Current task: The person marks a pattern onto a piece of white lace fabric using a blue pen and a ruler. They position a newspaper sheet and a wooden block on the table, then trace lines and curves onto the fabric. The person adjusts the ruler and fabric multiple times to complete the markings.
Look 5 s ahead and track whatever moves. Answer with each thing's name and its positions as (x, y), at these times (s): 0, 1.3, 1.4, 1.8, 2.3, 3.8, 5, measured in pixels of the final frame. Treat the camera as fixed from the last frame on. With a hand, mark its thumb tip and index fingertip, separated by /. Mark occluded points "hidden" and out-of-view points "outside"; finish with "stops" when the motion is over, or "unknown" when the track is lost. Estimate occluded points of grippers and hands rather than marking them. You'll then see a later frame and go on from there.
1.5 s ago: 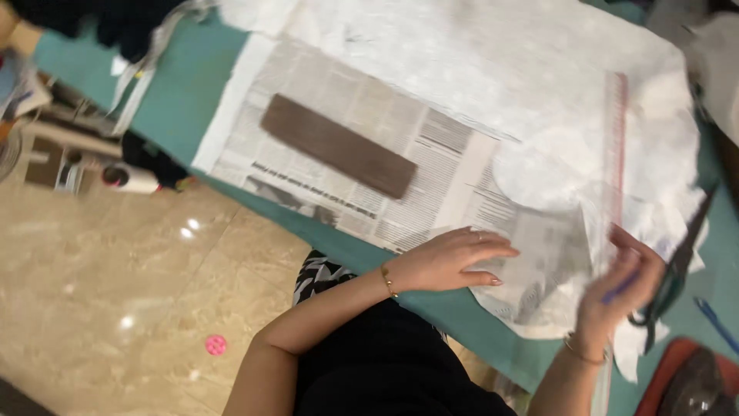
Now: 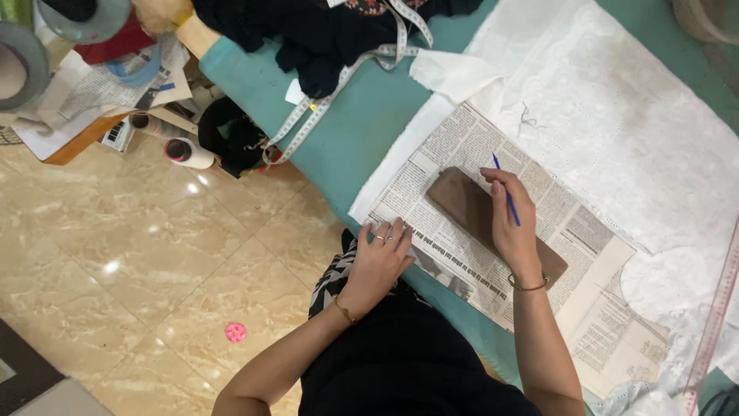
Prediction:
blue pen: (506, 190) (520, 205) (526, 181) (530, 179) (509, 255) outside outside
brown wooden block: (494, 226) (494, 226) (494, 226) (494, 226) (498, 239) (729, 415) outside
newspaper pattern sheet: (514, 248) (532, 252) (532, 251) (530, 251) (532, 264) (534, 285) (530, 300)
left hand: (412, 260)/(407, 229) (470, 173)/(459, 150) (473, 174)/(460, 149) (473, 167)/(464, 149) (469, 162)/(462, 150) (456, 320)/(478, 303) (522, 315)/(533, 314)
right hand: (494, 182)/(484, 174) (518, 191)/(502, 185) (522, 171)/(508, 166) (529, 176)/(526, 161) (484, 263)/(528, 233) outside outside

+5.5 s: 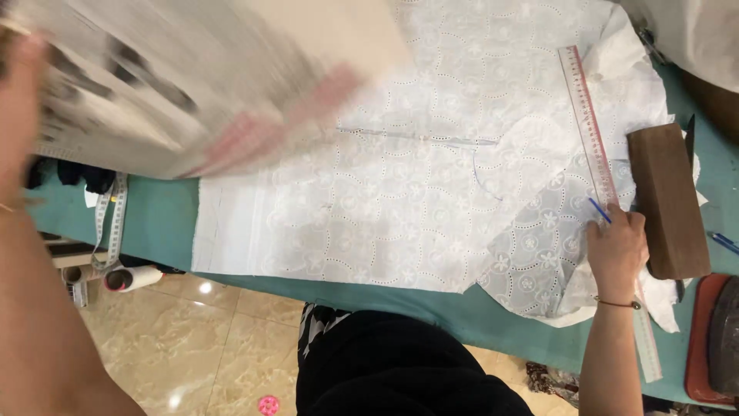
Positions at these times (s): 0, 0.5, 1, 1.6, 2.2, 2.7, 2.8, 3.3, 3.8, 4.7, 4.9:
blue pen: (604, 214) (628, 196) (520, 176) (411, 150) (429, 150) (472, 143) (503, 148) (521, 152) (436, 107) (267, 114) (313, 116)
clear ruler with red edge: (605, 202) (610, 190) (504, 175) (404, 156) (412, 153) (413, 148) (416, 151) (416, 142) (415, 145) (404, 145) (404, 144)
newspaper pattern sheet: (196, 81) (42, 77) (73, 72) stops
left hand: (43, 76)/(31, 67) outside (48, 103)/outside (246, 102)/(233, 69) (246, 121)/(226, 83) (300, 164)/(280, 136) (302, 163)/(285, 136) (308, 163)/(292, 136) (308, 165)/(291, 138) (318, 177)/(298, 145) (328, 173)/(305, 142)
right hand: (594, 223)/(610, 211) (603, 217)/(635, 201) (505, 199)/(508, 170) (409, 174)/(402, 144) (430, 173)/(426, 145) (465, 171)/(469, 140) (489, 174)/(499, 144) (506, 174)/(519, 146) (432, 122)/(423, 122) (266, 113)/(263, 114) (308, 118)/(304, 119)

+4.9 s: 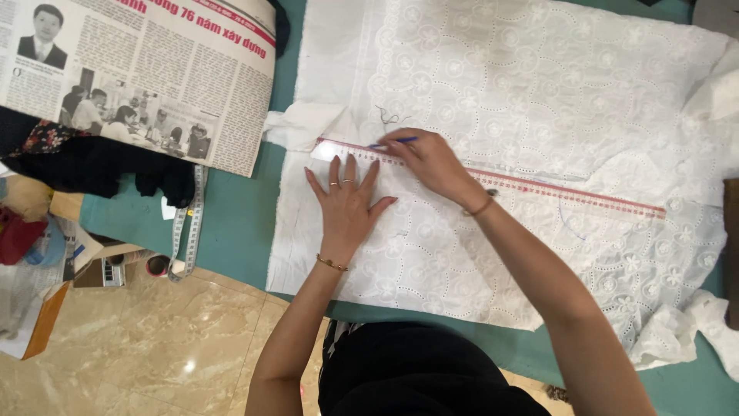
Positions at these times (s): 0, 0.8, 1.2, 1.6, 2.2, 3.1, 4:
blue pen: (393, 142) (494, 154) (585, 172) (542, 164) (541, 159) (454, 140) (570, 220)
clear ruler with red edge: (487, 181) (490, 173) (493, 176) (488, 176) (487, 176) (488, 175) (493, 198)
small white fabric scrap: (307, 125) (307, 125) (307, 125) (307, 125) (307, 125) (307, 125) (324, 122)
left hand: (397, 199)/(374, 164) (497, 224)/(488, 181) (511, 229)/(503, 185) (513, 231)/(509, 187) (512, 231)/(509, 186) (494, 228)/(499, 199) (313, 133)/(294, 102)
right hand: (389, 145)/(381, 143) (493, 154)/(482, 153) (579, 173)/(567, 172) (527, 166)/(531, 170) (534, 158)/(522, 163) (454, 147)/(450, 143) (556, 222)/(554, 213)

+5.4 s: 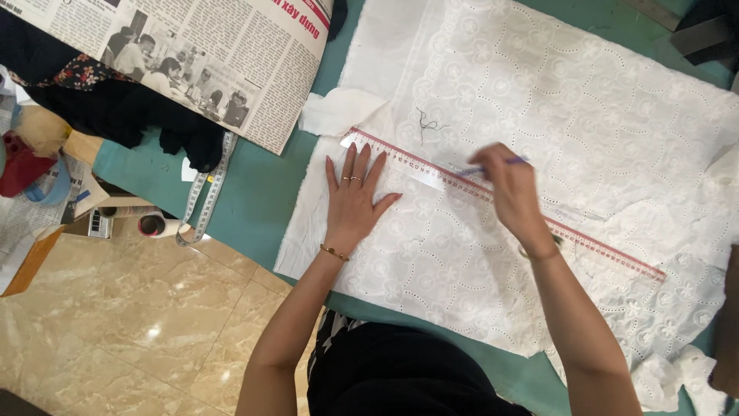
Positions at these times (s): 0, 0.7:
blue pen: (494, 166) (411, 135)
right hand: (489, 151)/(471, 167) (405, 131)/(402, 139)

